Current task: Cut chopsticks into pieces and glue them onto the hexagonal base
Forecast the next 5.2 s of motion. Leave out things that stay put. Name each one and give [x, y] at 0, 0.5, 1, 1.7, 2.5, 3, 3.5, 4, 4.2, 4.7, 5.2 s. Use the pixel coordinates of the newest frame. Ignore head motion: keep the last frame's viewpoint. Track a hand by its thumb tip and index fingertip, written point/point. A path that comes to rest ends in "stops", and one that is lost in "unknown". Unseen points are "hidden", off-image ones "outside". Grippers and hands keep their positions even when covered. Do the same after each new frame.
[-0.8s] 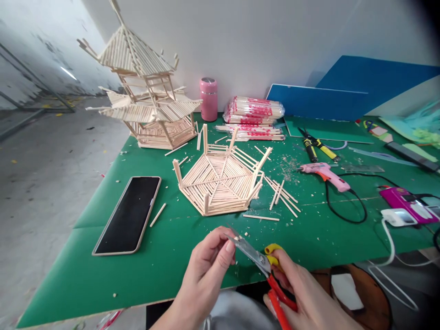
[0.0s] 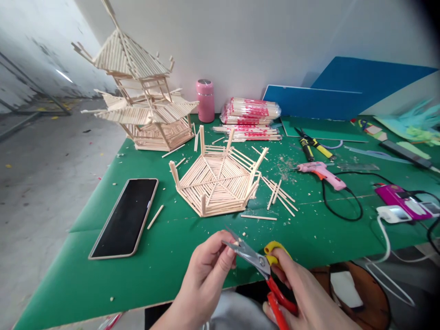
left hand: [235, 247]/[241, 253] [233, 248]/[240, 252] [236, 249]/[241, 262] [235, 251]/[242, 256] [236, 253]/[243, 263] [231, 251]/[238, 254] [234, 250]/[240, 261] [235, 251]/[241, 264] [236, 252]/[243, 266] stops
right hand: [272, 299]/[266, 254] [271, 301]/[261, 265] [273, 308]/[262, 265] [270, 307]/[268, 252] [268, 305]/[262, 263] [271, 304]/[265, 257] [270, 306]/[265, 259] [267, 304]/[262, 263] [271, 307]/[263, 265] [267, 304]/[261, 268] [270, 306]/[260, 272]

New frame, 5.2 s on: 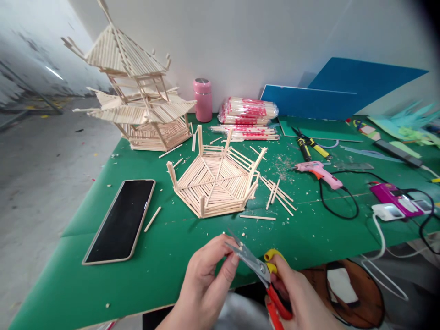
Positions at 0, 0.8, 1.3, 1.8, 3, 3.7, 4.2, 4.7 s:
scissors with red and yellow handles: [265, 272] [269, 273] [268, 268] [267, 267] hidden hidden [268, 265] [271, 260]
small chopstick piece: [239, 250] [239, 255] [240, 249] [240, 248] [236, 241] [240, 243] [243, 243] [246, 250]
left hand: [239, 255]/[244, 269] [243, 260]/[244, 265] [239, 253]/[246, 255] [239, 251]/[247, 260] [228, 250]/[241, 251] [234, 250]/[245, 251] [240, 246]/[249, 257] [244, 250]/[250, 266]
right hand: [270, 307]/[260, 273] [273, 296]/[271, 275] [272, 296]/[272, 266] [271, 296]/[269, 270] unknown

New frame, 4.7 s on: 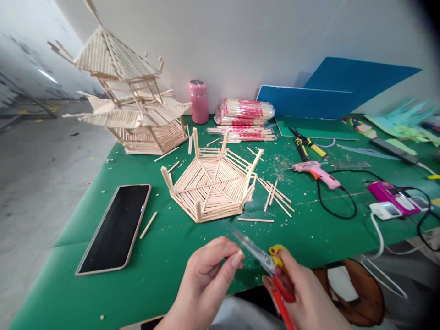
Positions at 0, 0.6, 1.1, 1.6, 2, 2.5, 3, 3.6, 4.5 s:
left hand: [241, 257]/[247, 273] [237, 256]/[241, 264] [239, 258]/[237, 275] [240, 261]/[235, 279] [239, 261]/[238, 278] [242, 259]/[240, 277] [241, 263]/[242, 278] [239, 254]/[243, 264] [243, 261]/[241, 272]
right hand: [267, 281]/[271, 274] [273, 292]/[272, 258] [275, 291]/[276, 271] [274, 288]/[277, 275] [274, 285]/[270, 265] [276, 287]/[276, 268] [280, 284]/[277, 266] [274, 285]/[278, 273] [274, 282]/[273, 261]

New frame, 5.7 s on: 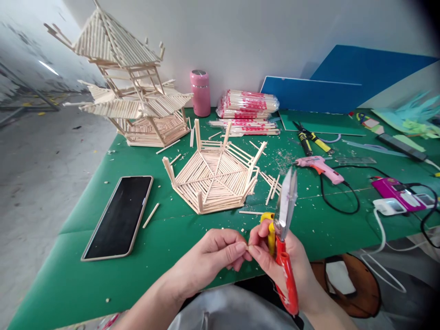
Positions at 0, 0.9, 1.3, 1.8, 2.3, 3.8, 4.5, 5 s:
scissors with red and yellow handles: [280, 233] [279, 238] [285, 223] [300, 226] [293, 237] [280, 240] [267, 246] [261, 248]
small chopstick piece: [247, 247] [248, 245] [244, 247] [225, 235] [214, 228] [210, 229] hidden hidden
small chopstick piece: hidden [223, 229] [223, 229] [223, 229] [223, 229] [246, 253] [228, 231] [230, 233]
left hand: [248, 243]/[248, 266] [249, 246]/[247, 264] [247, 244]/[246, 259] [210, 242]/[211, 249] [216, 235]/[211, 243] [247, 255]/[247, 262] [228, 232]/[229, 237] [231, 237]/[233, 235]
right hand: [251, 247]/[262, 240] [252, 246]/[259, 240] [256, 228]/[266, 230] [283, 232]/[289, 227] [280, 241]/[286, 236] [248, 254]/[259, 243] [262, 265]/[272, 252] [258, 269]/[267, 247]

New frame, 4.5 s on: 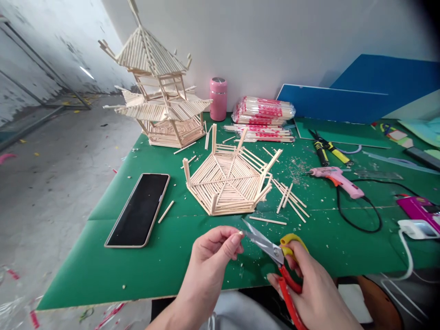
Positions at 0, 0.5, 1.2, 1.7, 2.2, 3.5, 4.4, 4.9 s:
scissors with red and yellow handles: [278, 255] [272, 256] [271, 260] [271, 263] hidden [269, 259] stops
small chopstick piece: [241, 234] [243, 237] [244, 239] [245, 240] [246, 240] [246, 242] stops
left hand: [241, 235]/[242, 240] [244, 241]/[246, 239] [241, 242]/[245, 245] [242, 245]/[250, 245] [242, 248]/[252, 253] [240, 249]/[251, 256] [244, 249]/[247, 264] [246, 248]/[245, 266]
right hand: [271, 274]/[282, 261] [267, 277]/[277, 255] [269, 286]/[274, 250] [270, 286]/[270, 260] unknown

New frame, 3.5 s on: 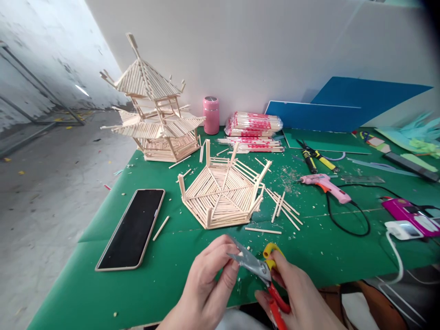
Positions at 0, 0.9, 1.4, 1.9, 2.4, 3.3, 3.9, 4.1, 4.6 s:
scissors with red and yellow handles: [265, 271] [267, 270] [268, 272] [266, 266] [271, 270] [267, 268] [269, 268] [270, 270] [272, 263]
left hand: [235, 263]/[246, 269] [239, 262]/[242, 277] [240, 261]/[241, 280] [241, 259]/[248, 261] [243, 258]/[248, 274] [237, 257]/[246, 260] [239, 260]/[246, 267] [239, 259]/[246, 264] [242, 253]/[248, 266]
right hand: [267, 295]/[265, 275] [268, 290]/[270, 267] [271, 287]/[270, 272] [267, 283]/[269, 266] [273, 284]/[272, 268] [266, 286]/[267, 270] [269, 287]/[273, 258] [270, 288]/[274, 269] [270, 283]/[272, 257]

